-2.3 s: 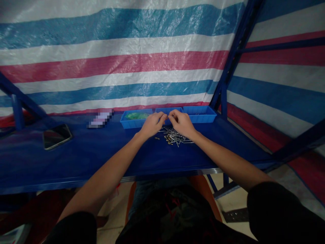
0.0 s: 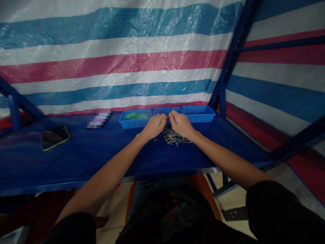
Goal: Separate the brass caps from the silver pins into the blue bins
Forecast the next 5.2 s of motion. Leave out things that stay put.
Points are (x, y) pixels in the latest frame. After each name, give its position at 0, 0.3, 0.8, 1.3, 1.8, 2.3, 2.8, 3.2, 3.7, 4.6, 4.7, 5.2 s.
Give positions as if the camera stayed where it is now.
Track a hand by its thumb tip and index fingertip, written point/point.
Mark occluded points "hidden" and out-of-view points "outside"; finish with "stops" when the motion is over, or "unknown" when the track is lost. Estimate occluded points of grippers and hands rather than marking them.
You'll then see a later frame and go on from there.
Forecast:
silver pin with brass cap: (156, 140) (156, 140) (156, 140) (156, 140) (156, 140) (156, 140) (156, 140) (156, 140) (156, 140) (161, 122) (161, 121) (162, 118)
left hand: (167, 116)/(166, 125) (167, 116)/(166, 125) (165, 115)/(164, 124) (166, 116)/(166, 123) (166, 116)/(166, 119) (166, 117)/(167, 115) (165, 115)/(166, 120) (167, 116)/(167, 118) (156, 144)/(157, 139) (161, 121)/(161, 127) (161, 120)/(161, 126) (161, 121)/(162, 122)
right hand: (169, 115)/(168, 120) (169, 116)/(168, 120) (169, 119)/(167, 118) (169, 117)/(169, 120) (167, 118)/(166, 116) (168, 114)/(169, 120) (168, 116)/(167, 117) (168, 116)/(168, 119) (177, 110)/(179, 105) (163, 124)/(163, 125) (163, 122)/(165, 125) (164, 121)/(163, 120)

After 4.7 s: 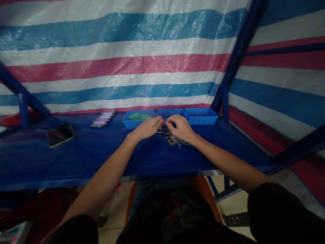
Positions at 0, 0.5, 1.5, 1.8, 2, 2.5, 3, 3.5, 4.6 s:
silver pin with brass cap: hidden hidden hidden hidden hidden hidden (165, 129) (165, 123) (167, 122)
left hand: (164, 121)/(164, 127) (164, 122)/(165, 123) (166, 121)/(165, 125) (165, 123)/(167, 120) (166, 122)/(167, 121) (166, 140)/(168, 137) (163, 131)/(164, 131) (164, 123)/(164, 125) (166, 124)/(165, 123)
right hand: (166, 123)/(167, 126) (167, 123)/(166, 121) (169, 122)/(168, 122) (168, 119)/(169, 124) (168, 120)/(168, 123) (179, 111)/(180, 110) (167, 121)/(168, 121) (167, 123)/(166, 125) (169, 121)/(169, 122)

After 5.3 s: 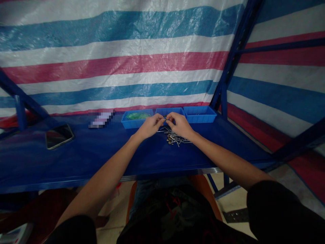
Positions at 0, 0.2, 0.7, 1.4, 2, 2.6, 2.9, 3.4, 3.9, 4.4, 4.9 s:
silver pin with brass cap: hidden hidden hidden hidden hidden (167, 126) (160, 119) (164, 121) (165, 120) stops
left hand: (164, 120)/(164, 122) (165, 122)/(165, 122) (164, 120)/(165, 123) (165, 136)/(169, 135) (167, 136)/(172, 135) (164, 131)/(167, 129) (158, 122)/(158, 119) (160, 123)/(163, 120) (165, 123)/(166, 123) (165, 123)/(167, 122) (164, 119)/(165, 123)
right hand: (167, 121)/(166, 121) (167, 119)/(167, 121) (168, 120)/(167, 120) (179, 110)/(180, 109) (168, 119)/(169, 118) (168, 119)/(168, 118) (164, 125)/(164, 123) (168, 122)/(167, 125) (167, 122)/(165, 121) stops

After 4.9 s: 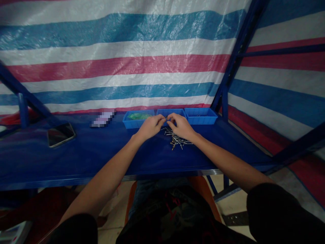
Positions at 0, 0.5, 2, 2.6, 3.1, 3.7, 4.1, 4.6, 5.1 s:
silver pin with brass cap: (167, 119) (179, 107) hidden hidden hidden hidden hidden hidden hidden
left hand: (165, 120)/(166, 123) (169, 130)/(172, 130) (164, 123)/(165, 123) (165, 123)/(166, 121) (165, 120)/(164, 126) (165, 122)/(166, 123) (170, 135)/(175, 136) (168, 136)/(170, 135) (163, 133)/(164, 132)
right hand: (168, 122)/(167, 121) (181, 107)/(179, 110) (166, 121)/(166, 124) (168, 120)/(167, 123) (168, 122)/(167, 123) (169, 120)/(168, 121) (178, 112)/(179, 110) (174, 116)/(175, 114) (173, 117)/(175, 116)

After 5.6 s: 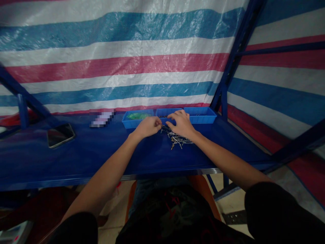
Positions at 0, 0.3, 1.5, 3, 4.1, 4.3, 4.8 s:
silver pin with brass cap: (162, 126) (163, 124) (165, 122) (166, 121) (166, 121) (167, 119) hidden
left hand: (160, 127)/(161, 127) (161, 123)/(162, 125) (163, 122)/(164, 126) (166, 124)/(166, 123) (164, 119)/(163, 127) (166, 119)/(165, 126) (173, 133)/(172, 129)
right hand: (167, 122)/(167, 119) (165, 125)/(165, 125) (168, 124)/(167, 128) (168, 120)/(168, 125) (167, 122)/(166, 123) (168, 119)/(168, 121) (175, 114)/(177, 112)

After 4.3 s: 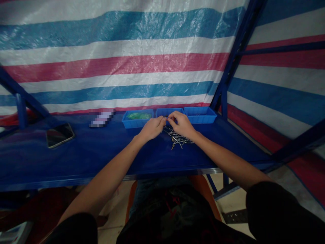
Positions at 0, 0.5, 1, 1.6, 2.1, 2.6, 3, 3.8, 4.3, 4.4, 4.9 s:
left hand: (166, 119)/(165, 126) (173, 133)/(172, 129) (169, 139)/(174, 140) (168, 135)/(172, 135) (165, 128)/(167, 127) (163, 121)/(165, 120) (165, 123)/(166, 122) (165, 125)/(166, 124) (166, 126)/(167, 126) stops
right hand: (169, 119)/(168, 121) (175, 114)/(177, 112) (174, 116)/(175, 117) (174, 117)/(175, 118) (170, 118)/(170, 117) (167, 124)/(168, 125) (167, 124)/(168, 127) (168, 123)/(169, 128) (169, 124)/(167, 124) stops

